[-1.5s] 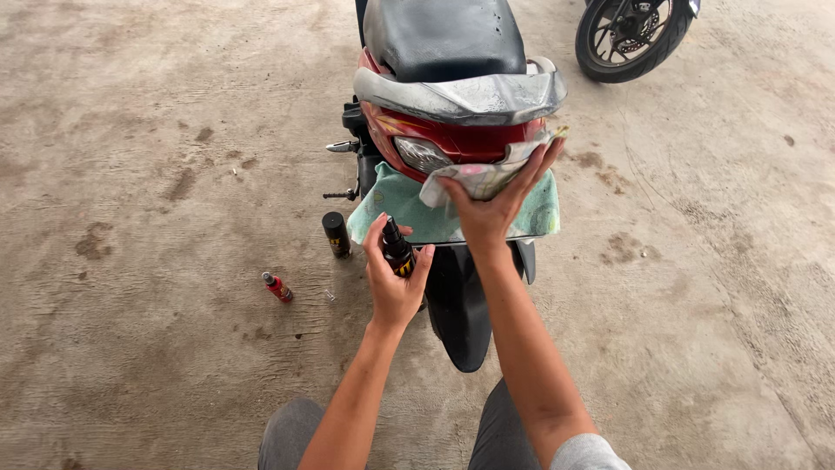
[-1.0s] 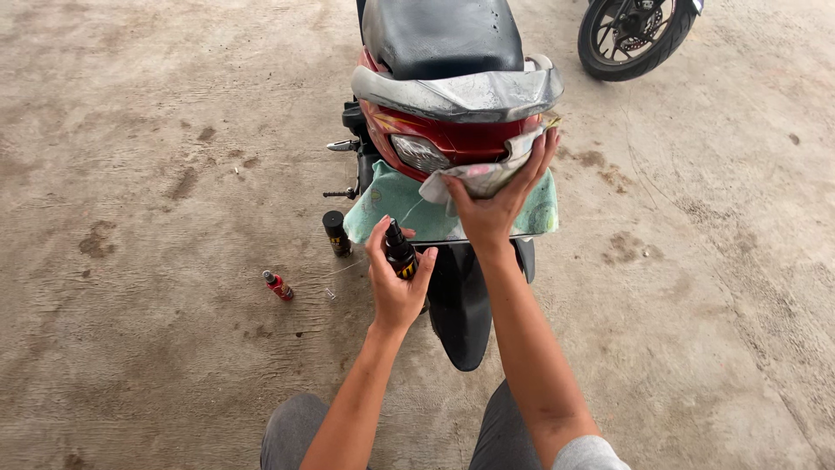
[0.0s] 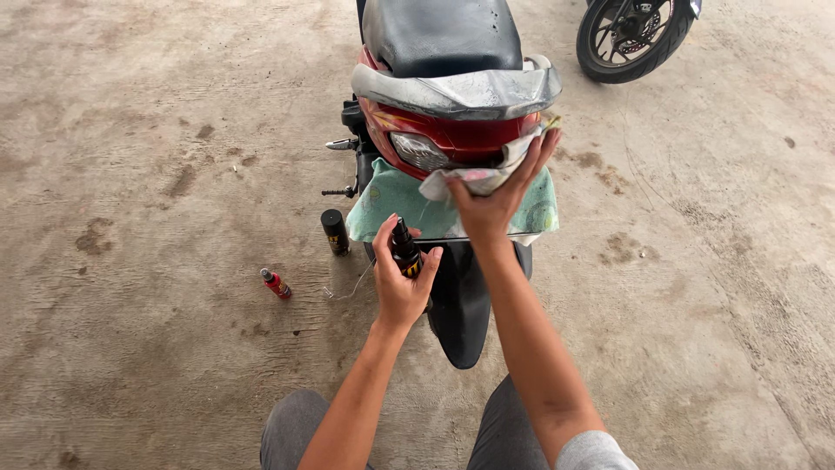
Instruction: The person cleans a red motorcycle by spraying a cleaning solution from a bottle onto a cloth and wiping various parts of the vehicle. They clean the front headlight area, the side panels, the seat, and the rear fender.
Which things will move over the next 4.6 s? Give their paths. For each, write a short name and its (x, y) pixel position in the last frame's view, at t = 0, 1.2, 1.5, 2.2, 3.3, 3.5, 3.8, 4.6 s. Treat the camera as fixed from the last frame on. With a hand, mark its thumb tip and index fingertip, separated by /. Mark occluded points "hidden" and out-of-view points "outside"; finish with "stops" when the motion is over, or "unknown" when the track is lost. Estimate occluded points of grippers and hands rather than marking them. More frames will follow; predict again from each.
white patterned wiping cloth: (489, 174) (491, 168) (491, 167) (477, 160) (503, 162) (528, 149) (492, 162) (454, 163)
left hand: (438, 250)/(396, 217) (434, 258)/(393, 225) (436, 257)/(396, 225) stops
right hand: (447, 173)/(539, 141) (437, 183)/(536, 133) (430, 177)/(546, 129) (459, 158)/(483, 122) (484, 162)/(520, 118) (546, 135)/(528, 123) (507, 146)/(509, 127) (419, 167)/(425, 145)

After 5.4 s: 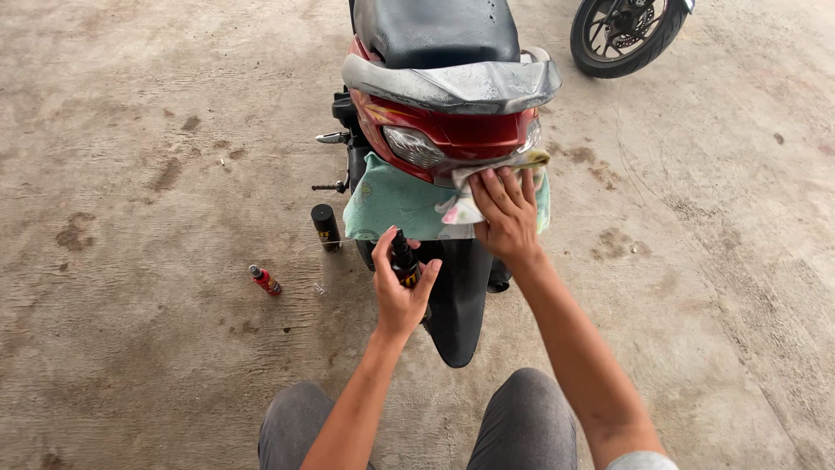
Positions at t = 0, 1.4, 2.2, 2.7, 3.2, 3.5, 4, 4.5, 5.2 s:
black spray bottle: (404, 262) (405, 292) (488, 249) (493, 248) (494, 250) (489, 256) (433, 314) (446, 344) (410, 355)
white patterned wiping cloth: (485, 185) (581, 203) (558, 227) (516, 284) (523, 298) (527, 309) (579, 331) (574, 348) (554, 316)
left hand: (436, 262)/(397, 230) (429, 291)/(405, 260) (505, 254)/(502, 208) (508, 249)/(505, 205) (508, 249)/(505, 206) (505, 256)/(498, 218) (446, 306)/(434, 283) (461, 337)/(451, 318) (426, 347)/(410, 330)
right hand: (477, 202)/(468, 174) (600, 181)/(586, 180) (568, 180)/(547, 179) (521, 253)/(511, 246) (519, 274)/(517, 268) (547, 272)/(531, 275) (624, 337)/(597, 304) (634, 357)/(599, 321) (581, 329)/(570, 301)

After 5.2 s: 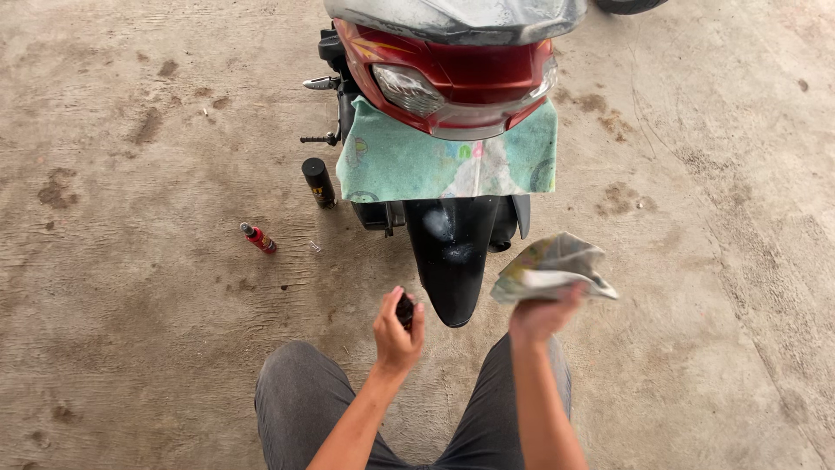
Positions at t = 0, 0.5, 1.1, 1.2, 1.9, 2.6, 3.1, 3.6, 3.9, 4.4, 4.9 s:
black spray bottle: (406, 311) (374, 316) (371, 317) (374, 317) (391, 301) (382, 310) (386, 310) (387, 305) stops
white patterned wiping cloth: (555, 270) (448, 265) (453, 265) (458, 257) (472, 244) (436, 223) (466, 225) (455, 222) (434, 282) (459, 304) (460, 292)
left hand: (422, 302)/(406, 285) (387, 305)/(361, 294) (386, 308)/(360, 297) (389, 308)/(364, 297) (408, 293)/(383, 277) (396, 302)/(372, 289) (402, 302)/(378, 286) (403, 299)/(381, 285) (401, 297)/(379, 282) (395, 296)/(372, 281) (402, 297)/(380, 280)
right hand: (583, 283)/(572, 255) (417, 291)/(413, 258) (426, 280)/(425, 256) (439, 262)/(447, 238) (463, 253)/(490, 229) (402, 236)/(410, 205) (456, 227)/(486, 203) (445, 219)/(477, 195) (414, 301)/(431, 272) (469, 293)/(458, 297) (468, 289)/(458, 292)

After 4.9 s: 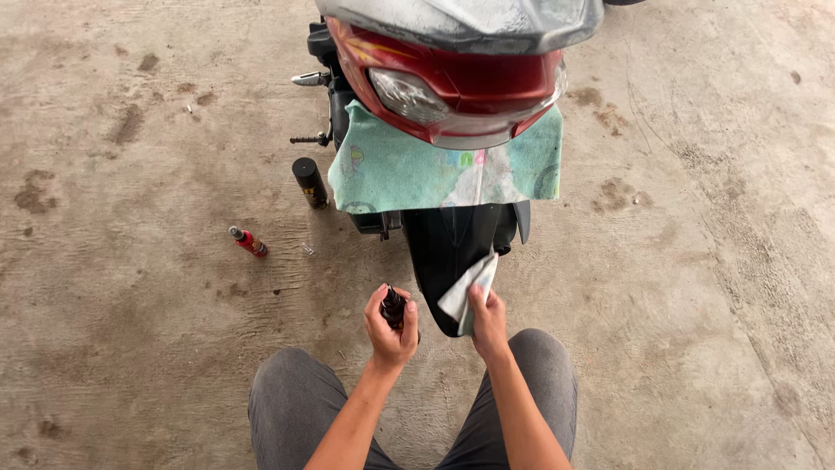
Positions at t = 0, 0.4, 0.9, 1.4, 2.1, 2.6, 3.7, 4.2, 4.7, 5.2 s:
black spray bottle: (394, 308) (393, 309) (397, 303) (396, 302) (406, 298) (405, 297) (405, 293) (403, 289) (377, 297) (389, 295)
white patterned wiping cloth: (467, 291) (475, 250) (462, 258) (466, 259) (461, 233) (463, 238) (464, 255) (471, 246) (456, 246) (439, 249)
left hand: (411, 302)/(388, 286) (409, 302)/(385, 287) (413, 297)/(390, 282) (414, 294)/(392, 278) (425, 291)/(403, 271) (424, 291)/(402, 272) (426, 285)/(403, 265) (420, 282)/(398, 263) (391, 282)/(365, 270) (403, 280)/(380, 268)
right hand: (475, 288)/(465, 290) (477, 257)/(502, 233) (433, 273)/(450, 244) (445, 270)/(457, 245) (451, 231)/(488, 202) (445, 237)/(482, 206) (435, 270)/(472, 239) (448, 254)/(483, 223) (430, 264)/(451, 227) (417, 271)/(432, 232)

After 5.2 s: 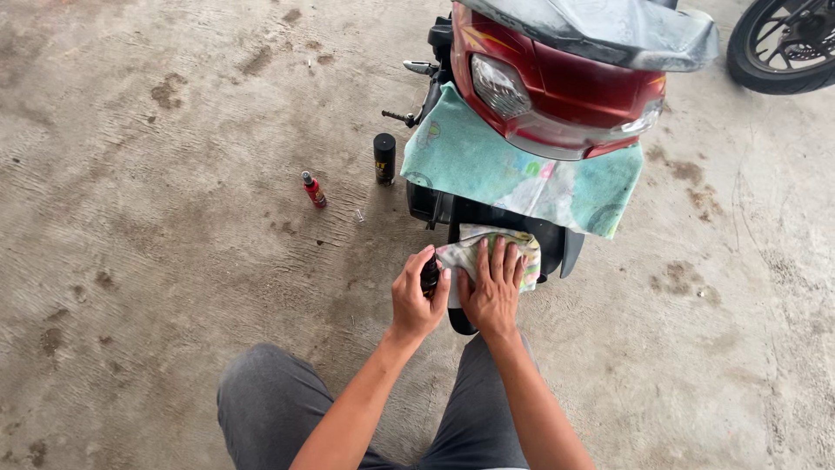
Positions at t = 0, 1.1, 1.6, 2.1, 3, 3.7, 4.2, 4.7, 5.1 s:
black spray bottle: (429, 275) (433, 275) (429, 277) (429, 279) (436, 274) (423, 273) (423, 272) (420, 270) (411, 270)
white patterned wiping cloth: (491, 258) (498, 263) (484, 266) (491, 249) (482, 250) (505, 245) (496, 246) (480, 246) (477, 294)
left hand: (447, 268)/(430, 248) (451, 271)/(436, 247) (446, 273)/(431, 250) (449, 273)/(433, 250) (454, 270)/(438, 247) (440, 269)/(424, 247) (442, 266)/(424, 242) (437, 264)/(419, 242) (430, 265)/(411, 243)
right hand: (462, 271)/(489, 239) (461, 275)/(492, 246) (450, 282)/(466, 246) (459, 258)/(484, 223) (453, 266)/(468, 230) (479, 239)/(533, 222) (466, 243)/(516, 222) (450, 259)/(471, 224) (443, 311)/(451, 279)

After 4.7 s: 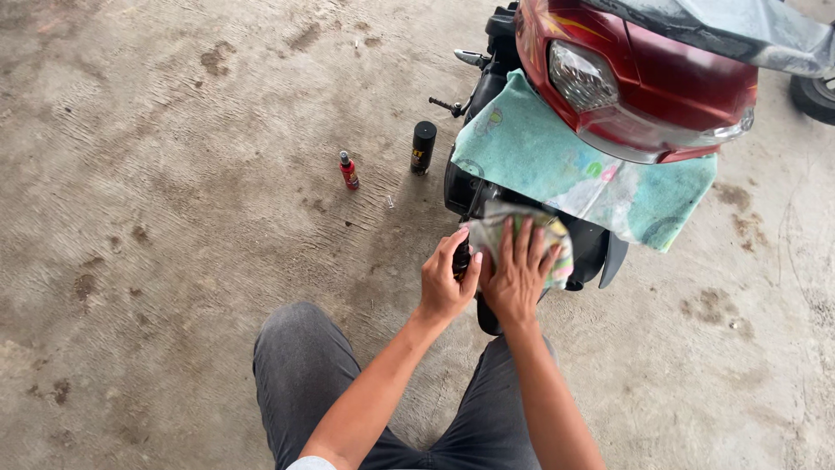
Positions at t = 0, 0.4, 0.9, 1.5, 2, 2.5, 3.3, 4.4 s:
black spray bottle: (461, 258) (452, 258) (429, 246) (374, 188) (387, 183) (392, 199) (360, 190) (359, 184)
white patterned wiping cloth: (521, 243) (510, 291) (496, 264) (418, 247) (424, 243) (429, 251) (428, 227) (438, 138)
left hand: (478, 254)/(463, 230) (471, 255)/(455, 231) (447, 242)/(429, 218) (386, 190)/(381, 165) (401, 187)/(400, 160) (404, 198)/(399, 178) (373, 190)/(363, 171) (372, 186)/(362, 164)
right hand: (488, 253)/(513, 219) (473, 304)/(486, 273) (467, 282)/(467, 251) (423, 256)/(440, 242) (440, 251)/(443, 241) (441, 258)/(438, 240) (452, 224)/(447, 212) (431, 144)/(441, 122)

